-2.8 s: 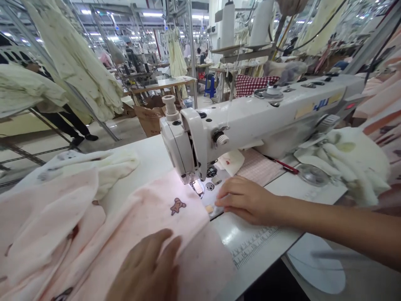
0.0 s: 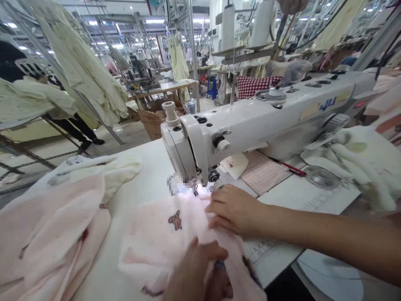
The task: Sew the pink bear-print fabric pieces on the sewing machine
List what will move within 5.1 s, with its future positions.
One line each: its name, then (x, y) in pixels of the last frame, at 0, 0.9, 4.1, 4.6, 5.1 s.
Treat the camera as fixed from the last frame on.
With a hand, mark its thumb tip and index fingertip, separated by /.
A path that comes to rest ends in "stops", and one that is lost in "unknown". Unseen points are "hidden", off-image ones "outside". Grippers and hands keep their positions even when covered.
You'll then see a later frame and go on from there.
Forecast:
pink bear-print garment panel: (179, 242) (201, 241) outside stops
left hand: (207, 256)/(218, 242) (204, 223)/(203, 207) unknown
right hand: (207, 227)/(205, 215) (224, 233)/(209, 201) unknown

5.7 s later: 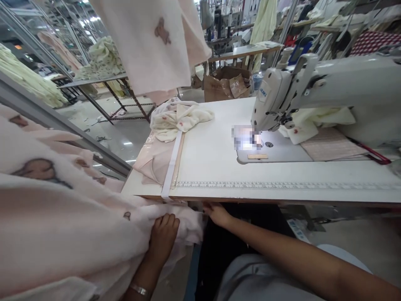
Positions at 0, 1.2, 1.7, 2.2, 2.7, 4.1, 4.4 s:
pink bear-print garment panel: (100, 234) hidden (223, 171) (265, 193) (223, 179) hidden hidden
right hand: (201, 206)/(200, 202) (321, 147)/(305, 131) (297, 193)/(283, 181) (255, 158)/(242, 157) (269, 217)/(250, 205) unknown

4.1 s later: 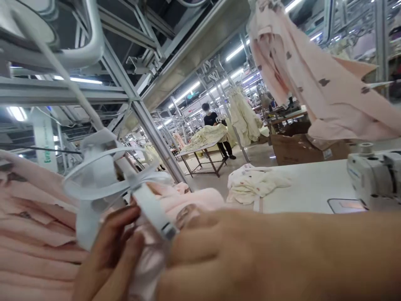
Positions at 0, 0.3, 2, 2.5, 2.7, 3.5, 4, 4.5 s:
pink bear-print garment panel: hidden (292, 277) (346, 242) outside (382, 291) outside outside (385, 298)
small pink fabric pieces: (154, 259) (171, 231) outside hidden hidden hidden hidden hidden
right hand: (177, 294)/(173, 283) (172, 225)/(161, 227) unknown

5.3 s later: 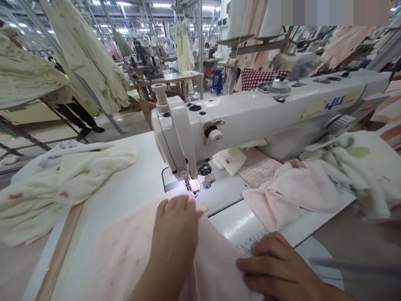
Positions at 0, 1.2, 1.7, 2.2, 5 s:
pink bear-print garment panel: (188, 255) (167, 236) (164, 228) (136, 222) outside
left hand: (195, 208)/(195, 203) (208, 249)/(204, 216) (182, 200)/(182, 185) (175, 190)/(174, 179) (130, 241)/(128, 250)
right hand: (260, 289)/(245, 281) (250, 267)/(239, 263) (206, 221)/(203, 220) (197, 224)/(191, 212) unknown

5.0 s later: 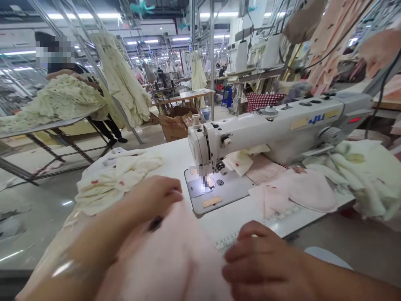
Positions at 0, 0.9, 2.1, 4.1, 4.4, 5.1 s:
pink bear-print garment panel: (169, 259) (189, 222) (183, 216) (222, 237) (196, 231) (172, 225)
left hand: (179, 201)/(175, 209) (213, 205)/(209, 190) (234, 242)/(231, 229) unknown
right hand: outside/(236, 299) (262, 251)/(251, 255) (241, 230)/(234, 231) (222, 256)/(204, 177) (221, 240)/(214, 197) (204, 221)/(206, 215)

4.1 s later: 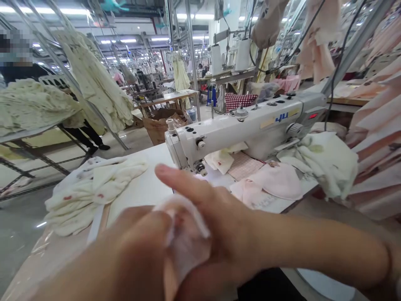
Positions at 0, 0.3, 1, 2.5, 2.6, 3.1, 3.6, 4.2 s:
pink bear-print garment panel: (185, 242) (169, 238) (155, 234) (155, 227) (154, 224) (156, 212) (154, 209) (156, 209)
right hand: (185, 260)/(170, 185) (204, 240)/(196, 199) (189, 223)/(190, 218) (206, 224)/(202, 228) (206, 216)/(203, 220) (205, 211)/(202, 216) (204, 211)/(201, 215) (209, 207)/(205, 209)

